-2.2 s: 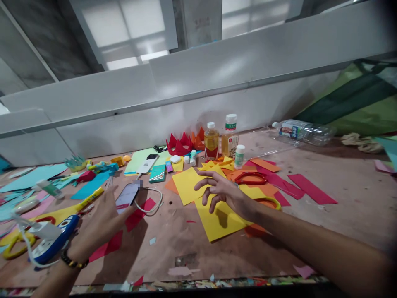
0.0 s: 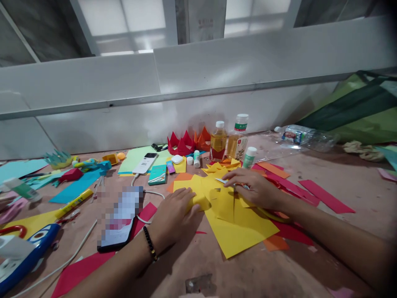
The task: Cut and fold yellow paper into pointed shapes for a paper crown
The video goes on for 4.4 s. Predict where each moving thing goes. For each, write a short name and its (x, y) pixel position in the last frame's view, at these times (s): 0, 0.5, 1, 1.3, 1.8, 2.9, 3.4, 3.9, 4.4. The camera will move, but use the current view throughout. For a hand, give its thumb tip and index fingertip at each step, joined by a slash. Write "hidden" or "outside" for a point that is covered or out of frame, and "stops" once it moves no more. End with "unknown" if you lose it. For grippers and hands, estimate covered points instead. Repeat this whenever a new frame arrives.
small yellow paper sheet: (191, 193) (193, 197) (194, 203) (195, 207) (195, 188) (205, 231) (209, 202) (216, 207) (219, 215)
large yellow paper sheet: (238, 226) (229, 215) (230, 224) (237, 232) (244, 240) (245, 241) (247, 248) stops
yellow-handled scissors: (264, 209) (276, 218) (253, 214) (239, 211) (271, 216) hidden (292, 199) stops
yellow paper strip: (225, 204) (235, 230) (247, 247) (257, 248) (257, 248) hidden hidden hidden hidden
left hand: (198, 205)/(198, 202) (210, 229)/(210, 204) unknown
right hand: (226, 189)/(222, 181) (226, 199)/(224, 195) (228, 209)/(220, 209) (225, 199)/(217, 193) (246, 229)/(230, 206) (218, 202)/(211, 182) (226, 230)/(207, 190) (237, 210)/(225, 214) (225, 221)/(217, 215)

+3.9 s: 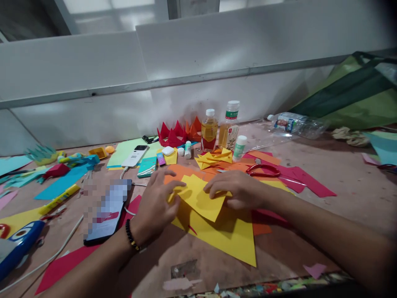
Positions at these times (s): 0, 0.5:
left hand: (178, 197)/(187, 188) (187, 198)/(194, 202)
right hand: (225, 199)/(213, 202) (211, 210)/(204, 204)

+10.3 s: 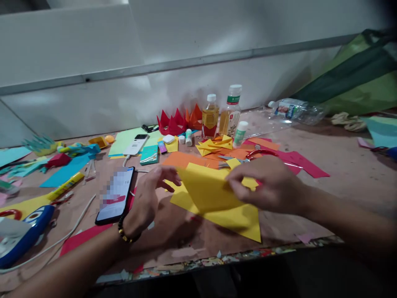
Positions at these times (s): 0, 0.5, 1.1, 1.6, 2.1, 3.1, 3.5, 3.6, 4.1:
small yellow paper sheet: (210, 189) (199, 217) (199, 222) (200, 223) (190, 214) (183, 178) (201, 213) (201, 213) (196, 196)
left hand: (164, 169)/(181, 173) (180, 183)/(174, 209) (187, 191)/(189, 198) (188, 184)/(191, 193) (175, 173)/(179, 179) (186, 184)/(191, 195) (194, 207)/(183, 226) (195, 202)/(184, 226) (190, 188)/(186, 211)
right hand: (222, 172)/(223, 185) (197, 202)/(213, 210) (197, 217)/(224, 213) (196, 218)/(222, 212) (194, 211)/(222, 210) (198, 200)/(194, 186) (194, 197)/(203, 202) (193, 199)/(203, 203) (196, 181)/(202, 191)

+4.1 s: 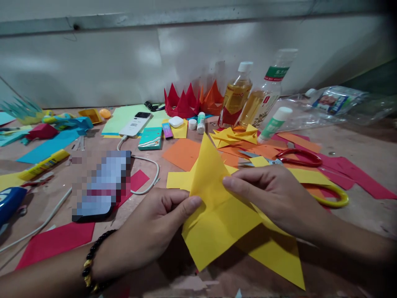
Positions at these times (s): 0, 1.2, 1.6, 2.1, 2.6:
small yellow paper sheet: (214, 209) (233, 233) (206, 239) (204, 236) (215, 246)
left hand: (208, 197)/(195, 227) (218, 224)/(198, 246) (211, 214)/(203, 228) (211, 211)/(202, 225) (201, 192)/(196, 193)
right hand: (216, 186)/(222, 200) (218, 178)/(223, 195) (215, 183)/(217, 199) (208, 202)/(228, 223) (214, 224)/(246, 231)

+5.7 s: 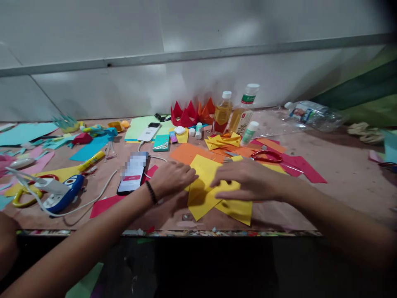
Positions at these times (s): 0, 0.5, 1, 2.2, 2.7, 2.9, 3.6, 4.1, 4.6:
small yellow paper sheet: (202, 195) (204, 193) (204, 193) (203, 198) (203, 197) (202, 198) (202, 199) (203, 201) (204, 206)
right hand: (225, 210)/(223, 207) (78, 271)/(103, 174) unknown

